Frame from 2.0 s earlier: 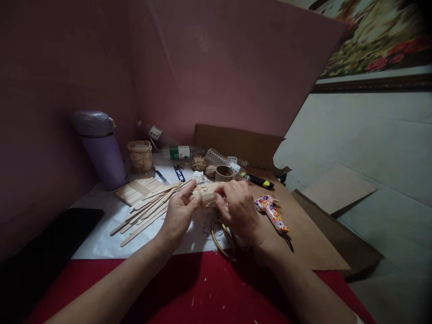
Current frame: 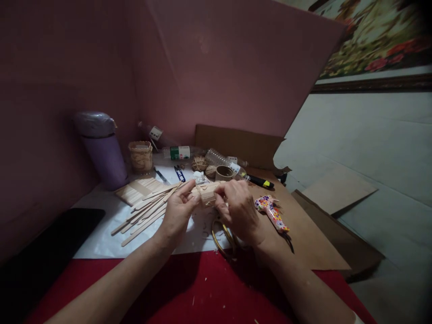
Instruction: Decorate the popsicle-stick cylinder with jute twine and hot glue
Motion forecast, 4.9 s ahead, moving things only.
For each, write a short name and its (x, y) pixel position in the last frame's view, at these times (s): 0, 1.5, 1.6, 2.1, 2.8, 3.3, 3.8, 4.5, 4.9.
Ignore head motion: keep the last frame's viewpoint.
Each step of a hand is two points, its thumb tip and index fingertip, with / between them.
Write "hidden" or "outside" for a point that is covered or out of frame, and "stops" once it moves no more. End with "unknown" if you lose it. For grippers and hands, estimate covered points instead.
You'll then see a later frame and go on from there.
popsicle-stick cylinder with twine bands: (208, 194) (205, 186) (203, 186) (203, 202) (208, 195) (207, 198) (231, 177) (226, 182) (204, 200)
left hand: (205, 193)/(196, 178) (197, 185)/(191, 163) (197, 185)/(195, 163) (197, 190)/(206, 168) (186, 201)/(190, 180) (185, 196)/(184, 180) (197, 207)/(200, 203) (195, 199)/(194, 199) (190, 188)/(185, 185)
right hand: (218, 193)/(215, 197) (224, 182)/(220, 184) (215, 194)/(216, 181) (201, 219)/(201, 187) (205, 213)/(207, 184) (203, 213)/(206, 188) (220, 186)/(226, 171) (214, 192)/(219, 176) (201, 217)/(203, 190)

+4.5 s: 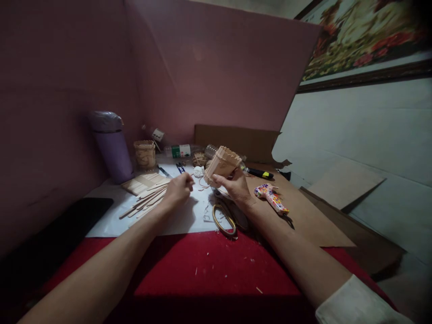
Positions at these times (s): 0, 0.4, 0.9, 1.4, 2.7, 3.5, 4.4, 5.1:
popsicle-stick cylinder with twine bands: (222, 167) (203, 186) (205, 182) (205, 182) (205, 176) (204, 176) (192, 169) (189, 167)
small piece of jute twine: (193, 183) (186, 178) (187, 172) (181, 167) hidden hidden hidden hidden
left hand: (195, 187)/(194, 187) (189, 175)/(185, 173) (186, 169)/(183, 170) (183, 166)/(180, 168) unknown
right hand: (211, 175)/(216, 163) (200, 201)/(202, 178) (201, 197)/(207, 170) (218, 183)/(209, 166) (215, 174)/(216, 171) (213, 175)/(213, 171) (209, 202)/(210, 207) (209, 203)/(205, 202)

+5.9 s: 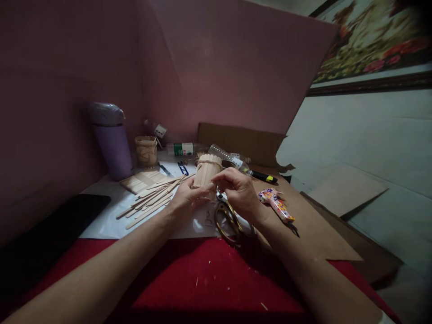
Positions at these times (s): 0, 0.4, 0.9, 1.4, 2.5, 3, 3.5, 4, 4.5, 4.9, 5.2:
right hand: (219, 184)/(212, 182) (226, 186)/(214, 183) (223, 185)/(215, 184) (218, 184)/(213, 186) (215, 183)/(216, 185) (213, 181)/(214, 184) (213, 178)/(216, 181) (212, 182)/(212, 183) (210, 181)/(214, 184) (210, 182)/(215, 184) (214, 177)/(217, 180)

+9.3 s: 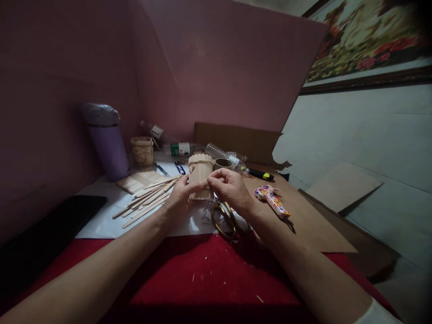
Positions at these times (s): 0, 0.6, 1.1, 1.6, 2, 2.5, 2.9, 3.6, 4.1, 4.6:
popsicle-stick cylinder with twine bands: (200, 176) (202, 178) (202, 178) (199, 178) (200, 178) (199, 177) (197, 175) (190, 169) (175, 156) (168, 153)
left hand: (208, 182)/(206, 174) (210, 185)/(207, 175) (207, 183)/(208, 175) (205, 184)/(205, 174) (205, 182)/(206, 174) (207, 180)/(203, 174) (207, 179)/(196, 169) (197, 173)/(193, 170) (161, 156)/(189, 154) (153, 153)/(183, 151)
right hand: (207, 178)/(211, 181) (210, 179)/(210, 182) (211, 179)/(208, 180) (208, 186)/(204, 183) (213, 187)/(204, 183) (208, 182)/(208, 184) (206, 184)/(209, 184) (210, 176)/(214, 180) stops

